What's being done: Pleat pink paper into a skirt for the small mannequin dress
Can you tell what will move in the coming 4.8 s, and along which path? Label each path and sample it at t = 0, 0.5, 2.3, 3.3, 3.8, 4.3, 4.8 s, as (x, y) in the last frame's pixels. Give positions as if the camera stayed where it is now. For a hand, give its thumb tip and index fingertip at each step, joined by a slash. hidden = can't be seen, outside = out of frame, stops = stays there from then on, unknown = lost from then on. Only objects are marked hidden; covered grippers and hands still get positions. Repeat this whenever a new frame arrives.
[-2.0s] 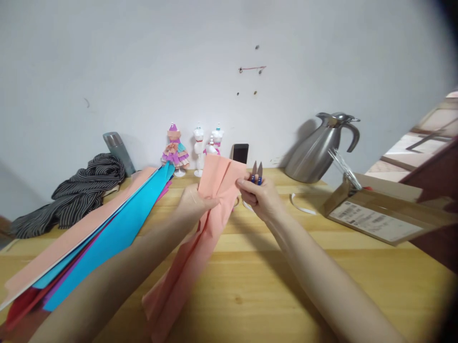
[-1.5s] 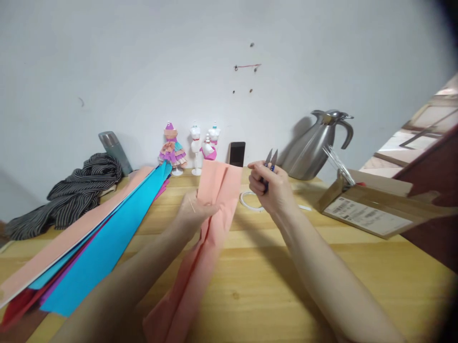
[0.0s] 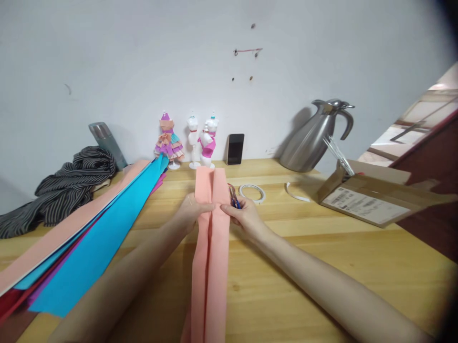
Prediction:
blue-handled thread snips: (235, 200) (236, 197) (239, 206) (236, 210) stops
left hand: (221, 206)/(221, 194) (224, 210)/(223, 198) (216, 202)/(214, 199) (220, 205)/(219, 201) stops
right hand: (220, 205)/(226, 207) (223, 199)/(230, 203) (237, 208)/(260, 211) (233, 211)/(247, 219) (233, 209)/(251, 217) (233, 209)/(252, 216) (233, 209)/(252, 213)

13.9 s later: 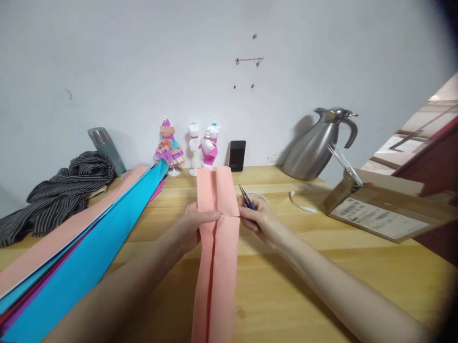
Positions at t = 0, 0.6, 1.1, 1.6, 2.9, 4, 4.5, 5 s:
long folded pink crepe paper sheet: (218, 252) (219, 255) (218, 256) (213, 256) (205, 252) (187, 225) (183, 223) (181, 238)
blue-handled thread snips: (247, 199) (238, 198) (237, 191) (234, 197) (222, 241) (279, 210) (272, 183) (251, 195)
left hand: (224, 216)/(230, 204) (225, 214)/(229, 200) (208, 188)/(226, 192) (217, 200)/(222, 196) (184, 179)/(187, 164) (202, 182)/(194, 149) unknown
right hand: (235, 207)/(241, 211) (226, 205)/(231, 208) (228, 199)/(236, 197) (226, 204)/(232, 202) (207, 239)/(198, 243) (244, 205)/(234, 201) (254, 185)/(240, 180) (238, 208)/(238, 207)

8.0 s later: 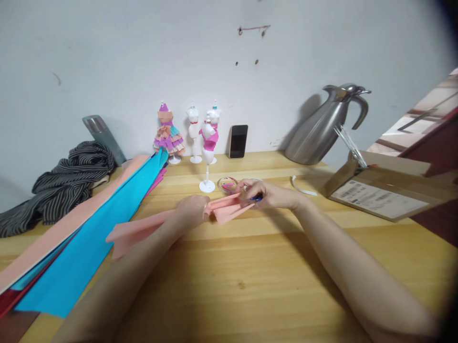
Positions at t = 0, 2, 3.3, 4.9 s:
long folded pink crepe paper sheet: (172, 221) (181, 217) (177, 220) hidden
blue-handled thread snips: (254, 199) (259, 185) (245, 187) (214, 237)
left hand: (209, 212)/(207, 211) (214, 190)/(210, 197) (202, 205)/(204, 203) unknown
right hand: (246, 210)/(246, 212) (253, 199)/(250, 197) (237, 200)/(223, 185) (209, 216)/(203, 230)

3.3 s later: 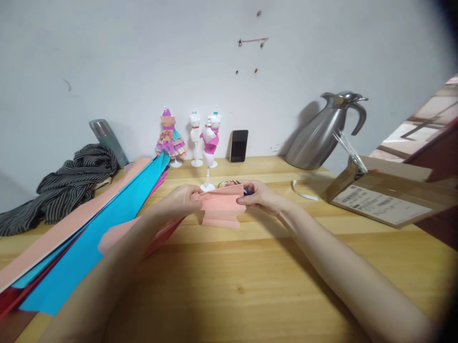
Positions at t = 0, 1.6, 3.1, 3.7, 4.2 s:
blue-handled thread snips: (245, 190) (213, 238) (213, 237) (214, 234) (212, 238)
right hand: (237, 202)/(223, 187) (209, 217)/(203, 232) (208, 217)/(203, 230) (208, 215)/(203, 227) (206, 219)/(201, 230)

